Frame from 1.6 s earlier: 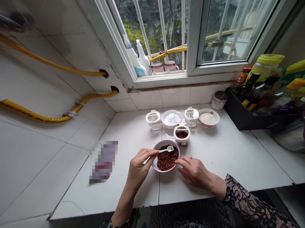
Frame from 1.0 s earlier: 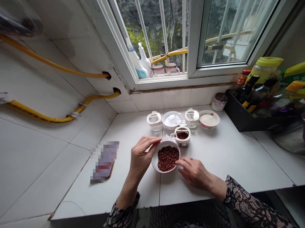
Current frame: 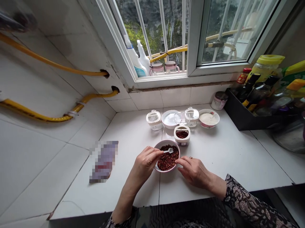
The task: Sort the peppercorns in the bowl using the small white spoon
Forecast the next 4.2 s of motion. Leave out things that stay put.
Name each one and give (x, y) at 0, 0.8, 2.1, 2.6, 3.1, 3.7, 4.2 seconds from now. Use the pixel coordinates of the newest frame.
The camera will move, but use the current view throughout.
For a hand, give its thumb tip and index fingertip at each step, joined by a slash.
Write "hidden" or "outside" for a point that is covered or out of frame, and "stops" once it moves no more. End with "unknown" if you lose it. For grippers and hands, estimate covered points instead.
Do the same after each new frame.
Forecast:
small white plastic spoon: (168, 151) (166, 150) (165, 151) (173, 133) (167, 141) (168, 149) (165, 147)
left hand: (160, 154)/(165, 154) (157, 154)/(163, 153) (155, 155)/(159, 154) (164, 138)/(169, 136) (156, 147)/(162, 145) (158, 154)/(164, 152) (155, 153)/(158, 151)

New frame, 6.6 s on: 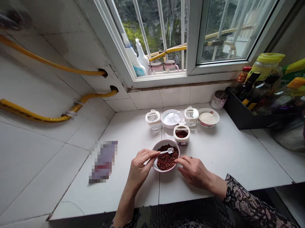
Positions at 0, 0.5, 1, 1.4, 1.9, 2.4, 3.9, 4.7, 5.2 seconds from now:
small white plastic spoon: (167, 151) (169, 153) (167, 153) (167, 134) (172, 135) (162, 152) (165, 151) (178, 135) (164, 152)
left hand: (157, 155)/(162, 153) (159, 156)/(164, 155) (157, 156)/(161, 154) (158, 139)/(161, 137) (162, 142)/(169, 140) (155, 154)/(160, 155) (154, 157)/(157, 155) (171, 143)/(178, 139) (155, 153)/(160, 154)

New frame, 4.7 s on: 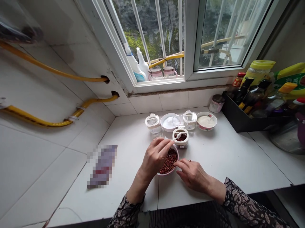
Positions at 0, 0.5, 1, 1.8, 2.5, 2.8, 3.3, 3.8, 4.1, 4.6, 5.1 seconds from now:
small white plastic spoon: (177, 138) (163, 156) (167, 156) (167, 156) (176, 137) (173, 140) (167, 158) (164, 156) (164, 156) (163, 149) (178, 138)
left hand: (170, 146)/(177, 142) (154, 157)/(159, 157) (157, 159)/(162, 158) (157, 158)/(161, 158) (168, 144)/(175, 140) (161, 146)/(168, 143) (158, 159)/(163, 159) (155, 159)/(159, 158) (154, 159)/(159, 158) (152, 153)/(155, 151) (171, 147)/(178, 142)

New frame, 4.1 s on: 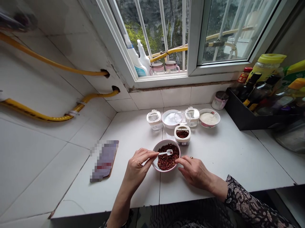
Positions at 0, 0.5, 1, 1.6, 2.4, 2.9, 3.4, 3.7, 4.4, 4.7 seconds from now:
small white plastic spoon: (166, 153) (164, 145) (180, 135) (167, 151) (165, 150) (165, 145) (178, 135) (165, 148) (167, 151) (166, 152)
left hand: (155, 156)/(160, 155) (153, 149)/(156, 147) (173, 143)/(180, 139) (158, 153)/(162, 152) (155, 154)/(159, 153) (155, 149)/(157, 148) (169, 143)/(176, 140) (156, 149)/(160, 149) (158, 155)/(163, 153) (157, 156)/(162, 155)

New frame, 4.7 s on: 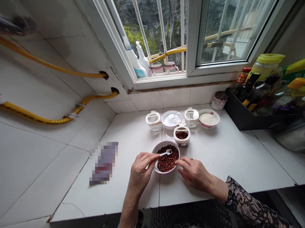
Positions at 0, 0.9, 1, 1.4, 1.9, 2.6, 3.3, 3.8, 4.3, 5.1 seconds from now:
small white plastic spoon: (165, 153) (168, 137) (174, 135) (167, 138) (169, 152) (164, 152) (165, 153) (175, 135) (164, 150) (164, 152)
left hand: (156, 158)/(161, 156) (159, 144)/(164, 142) (165, 142)/(171, 139) (157, 146)/(162, 144) (161, 155)/(166, 154) (154, 157)/(157, 154) (155, 158)/(158, 155) (167, 141)/(174, 138) (155, 154)/(160, 152) (155, 157)/(159, 154)

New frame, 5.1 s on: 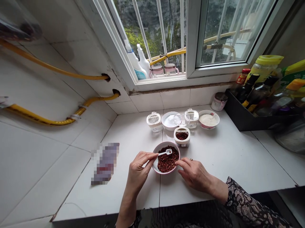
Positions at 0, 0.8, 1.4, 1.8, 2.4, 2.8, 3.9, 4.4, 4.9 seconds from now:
small white plastic spoon: (165, 153) (165, 152) (177, 136) (164, 150) (168, 152) (165, 151) (162, 149) (168, 152) (166, 153)
left hand: (156, 157)/(160, 155) (156, 157)/(158, 155) (169, 145)/(177, 141) (155, 155)/(160, 153) (160, 156)/(164, 155) (156, 157)/(159, 155) (152, 155)/(156, 152) (160, 156)/(165, 155) (157, 157)/(160, 155)

